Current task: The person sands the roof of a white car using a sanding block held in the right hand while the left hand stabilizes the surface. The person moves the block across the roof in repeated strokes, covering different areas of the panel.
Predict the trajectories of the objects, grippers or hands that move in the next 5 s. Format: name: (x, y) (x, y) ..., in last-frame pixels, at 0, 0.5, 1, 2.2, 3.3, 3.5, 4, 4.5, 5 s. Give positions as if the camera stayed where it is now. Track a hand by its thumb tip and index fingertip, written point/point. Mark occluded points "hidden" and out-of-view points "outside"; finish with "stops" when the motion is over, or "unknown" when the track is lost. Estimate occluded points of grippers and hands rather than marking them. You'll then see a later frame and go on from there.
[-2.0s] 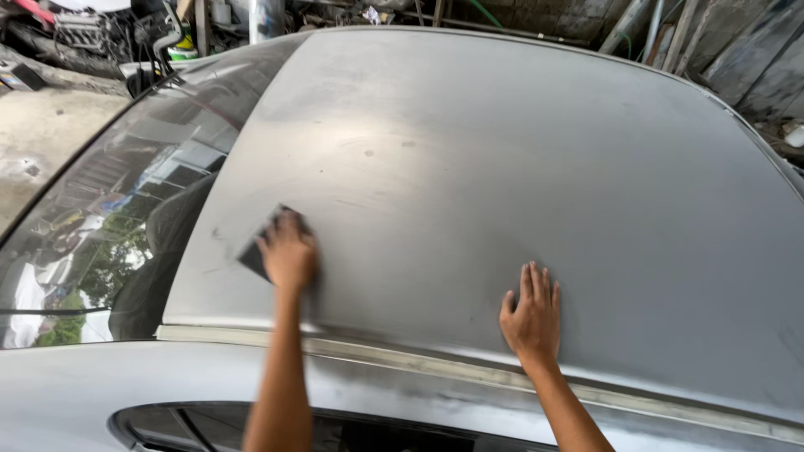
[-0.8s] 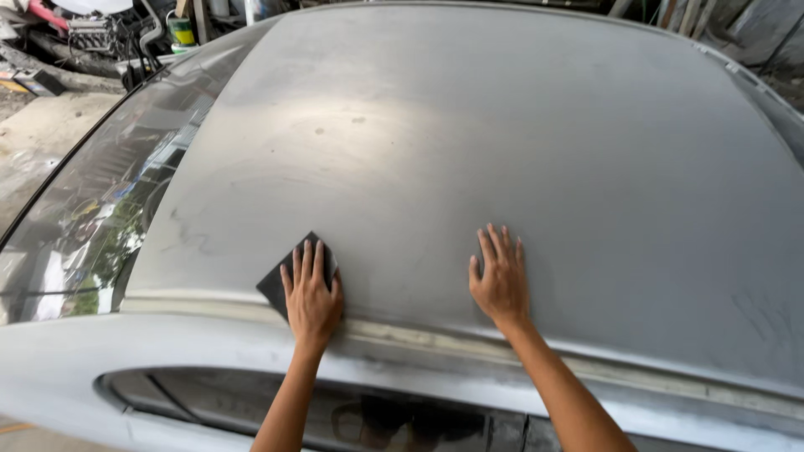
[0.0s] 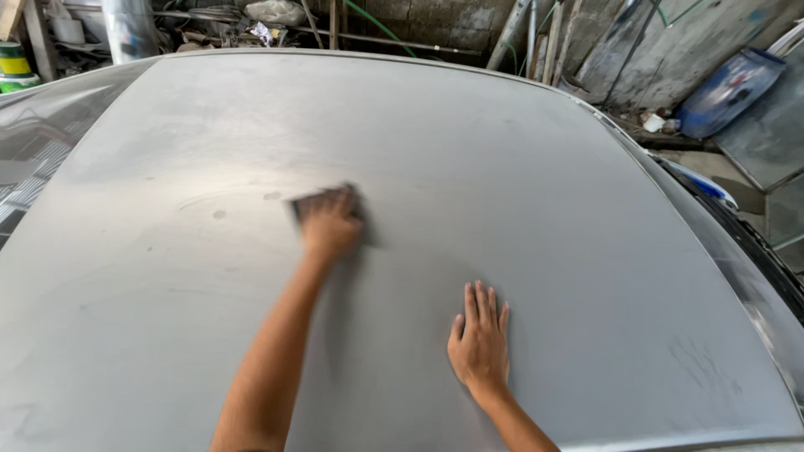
black square sanding pad: (327, 213) (376, 191) (345, 182) (333, 226) (370, 280) (162, 270) (110, 339) (74, 411) (135, 385)
left hand: (349, 217)/(342, 186) (403, 192)/(388, 166) (368, 181)/(364, 159) (346, 231)/(343, 210) (383, 294)/(391, 262) (203, 261)/(193, 229) (166, 327)/(156, 290) (138, 368)/(116, 332) (174, 370)/(167, 327)
right hand: (462, 318)/(473, 287) (464, 316)/(475, 284) (464, 312)/(475, 281) (465, 310)/(475, 278) (464, 306)/(475, 275) (462, 305)/(472, 275) (452, 293)/(462, 266) (366, 390)/(363, 355) (371, 381)/(366, 350)

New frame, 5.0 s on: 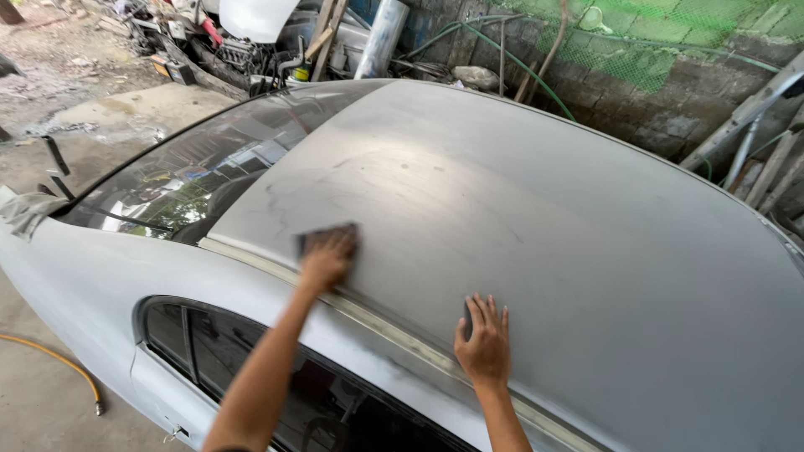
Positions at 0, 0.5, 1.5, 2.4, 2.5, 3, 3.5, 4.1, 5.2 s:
black square sanding pad: (328, 247) (296, 237) (265, 236) (263, 250) (314, 275) (326, 274) (286, 245) (272, 305) (335, 262)
left hand: (350, 250)/(357, 225) (311, 232)/(321, 212) (296, 246)/(304, 222) (296, 267)/(302, 240) (321, 293)/(333, 264) (332, 291)/(342, 259) (308, 261)/(314, 230) (308, 326)/(300, 282) (331, 286)/(346, 256)
right hand: (465, 321)/(470, 299) (470, 329)/(475, 308) (359, 303)/(364, 273) (360, 307)/(364, 280) (360, 307)/(364, 280) (361, 307)/(367, 281) (360, 307)/(365, 280) (367, 306)/(375, 282) (370, 305)/(377, 280)

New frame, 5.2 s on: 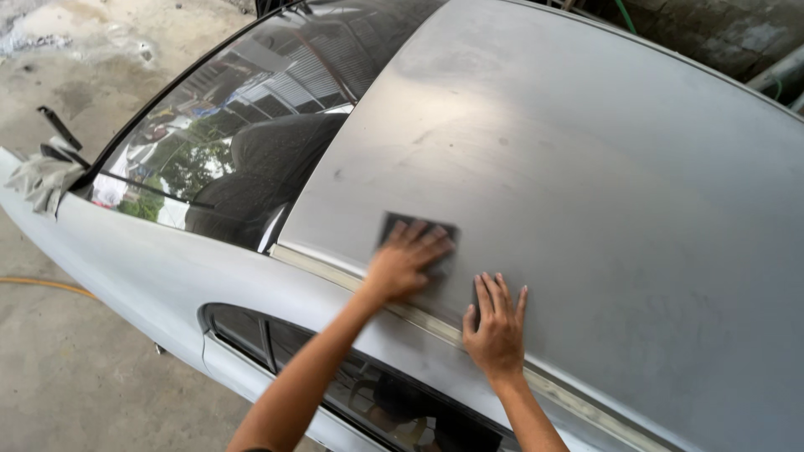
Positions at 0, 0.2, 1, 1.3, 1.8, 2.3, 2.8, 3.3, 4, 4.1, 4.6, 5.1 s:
black square sanding pad: (417, 246) (322, 214) (330, 230) (424, 274) (427, 222) (410, 190) (365, 169) (362, 155) (487, 210) (451, 156) (454, 136) (481, 148)
left hand: (412, 273)/(430, 240) (363, 228)/(352, 188) (357, 253)/(380, 219) (411, 302)/(434, 272) (428, 246)/(451, 219) (430, 219)/(442, 187) (406, 183)/(405, 150) (405, 168)/(405, 137) (485, 226)/(502, 197) (461, 178)/(471, 157) (471, 153)/(476, 124) (504, 160)/(509, 139)
right hand: (473, 307)/(479, 278) (471, 307)/(478, 279) (471, 307)/(477, 279) (472, 307)/(479, 279) (474, 308)/(483, 280) (473, 306)/(487, 271) (471, 292)/(493, 255) (501, 274)/(527, 240) (503, 277)/(526, 241) (503, 278)/(526, 242) (506, 277)/(530, 241) (506, 277)/(535, 242)

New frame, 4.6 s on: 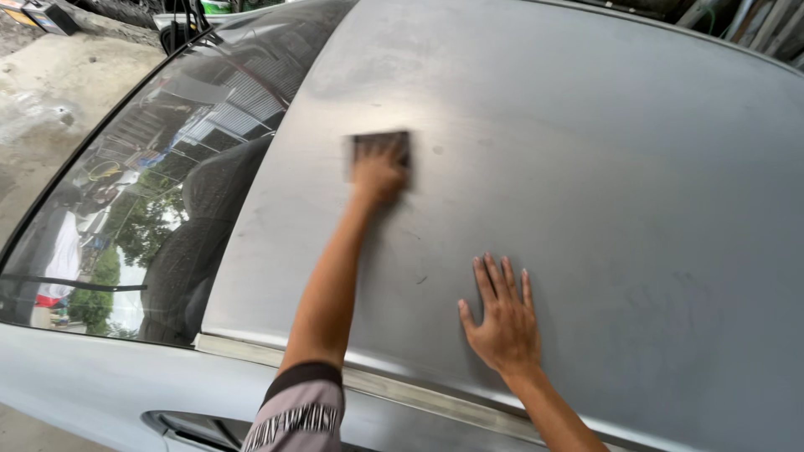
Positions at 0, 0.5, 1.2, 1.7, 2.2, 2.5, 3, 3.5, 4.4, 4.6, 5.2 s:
black square sanding pad: (381, 156) (412, 163) (373, 167) (452, 254) (446, 262) (479, 260) (454, 208) (385, 231) (357, 231) (469, 131) (344, 179)
left hand: (402, 171)/(401, 138) (439, 171)/(439, 146) (399, 176)/(398, 141) (458, 282)/(457, 233) (403, 291)/(398, 254) (397, 291)/(396, 260) (421, 297)/(437, 275) (428, 314)/(449, 301) (435, 312)/(455, 292) stops
right hand: (463, 303)/(479, 259) (462, 304)/(484, 259) (464, 305)/(486, 258) (470, 296)/(485, 264) (442, 272)/(419, 243) (457, 290)/(440, 259) (453, 226)/(439, 201) (401, 257)/(384, 234) (374, 244)/(355, 223) (435, 141)/(434, 122) (345, 204)/(331, 186)

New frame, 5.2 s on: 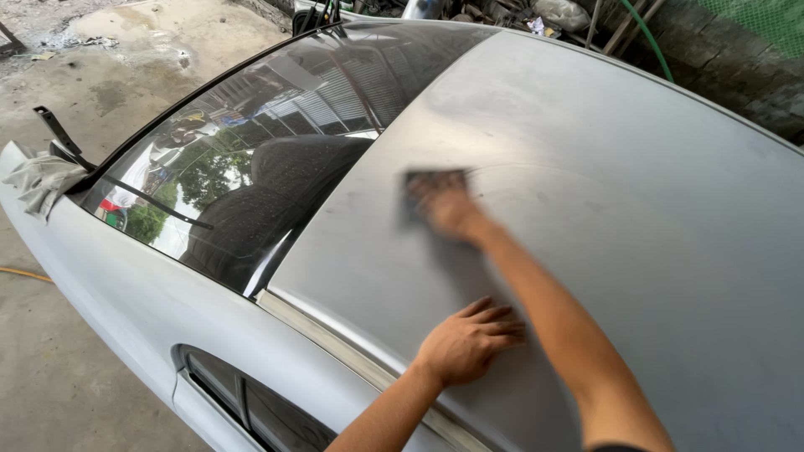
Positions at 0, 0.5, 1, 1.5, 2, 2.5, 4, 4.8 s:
black square sanding pad: (437, 192) (389, 222) (380, 227) (393, 215) (510, 222) (580, 223) (674, 289) (479, 255)
left hand: (492, 349)/(518, 342) (491, 349)/(520, 341) (492, 347)/(520, 342) (485, 351)/(518, 343) (492, 346)/(519, 338) (485, 337)/(517, 331) (466, 335)/(484, 325) (435, 313)/(450, 292)
right hand: (430, 215)/(422, 195) (405, 242)/(391, 227) (395, 248)/(378, 232) (402, 235)/(386, 219) (499, 249)/(492, 217) (557, 242)/(555, 211) (623, 275)/(640, 259) (464, 282)/(452, 254)

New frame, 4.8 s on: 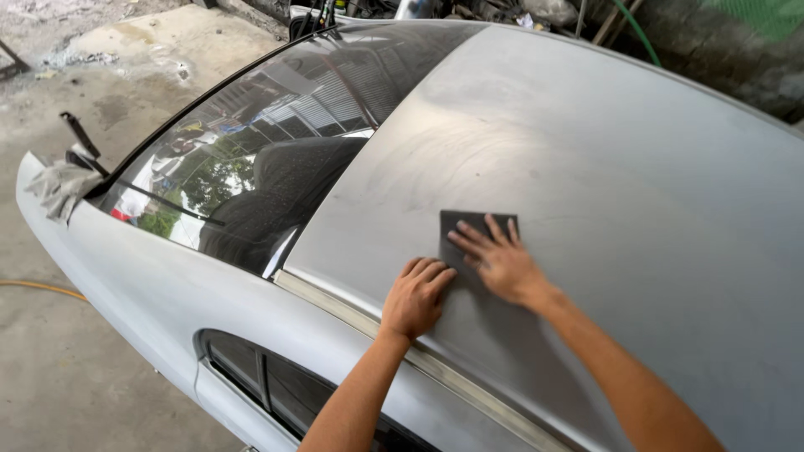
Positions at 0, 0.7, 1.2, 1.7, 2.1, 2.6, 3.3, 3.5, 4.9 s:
black square sanding pad: (479, 236) (509, 134) (467, 122) (451, 120) (435, 126) (446, 130) (393, 243) (410, 258) (323, 238)
left hand: (440, 289)/(453, 268) (443, 289)/(454, 265) (440, 293)/(452, 266) (441, 293)/(451, 271) (441, 302)/(448, 271) (438, 294)/(448, 266) (444, 302)/(447, 275) (439, 315)/(442, 263) (370, 257)/(361, 218)
right hand: (466, 262)/(453, 237) (476, 130)/(481, 120) (432, 127)/(431, 113) (420, 118)/(419, 106) (407, 130)/(407, 118) (414, 141)/(410, 132) (388, 276)/(367, 252) (425, 284)/(417, 255) (436, 318)/(452, 277)

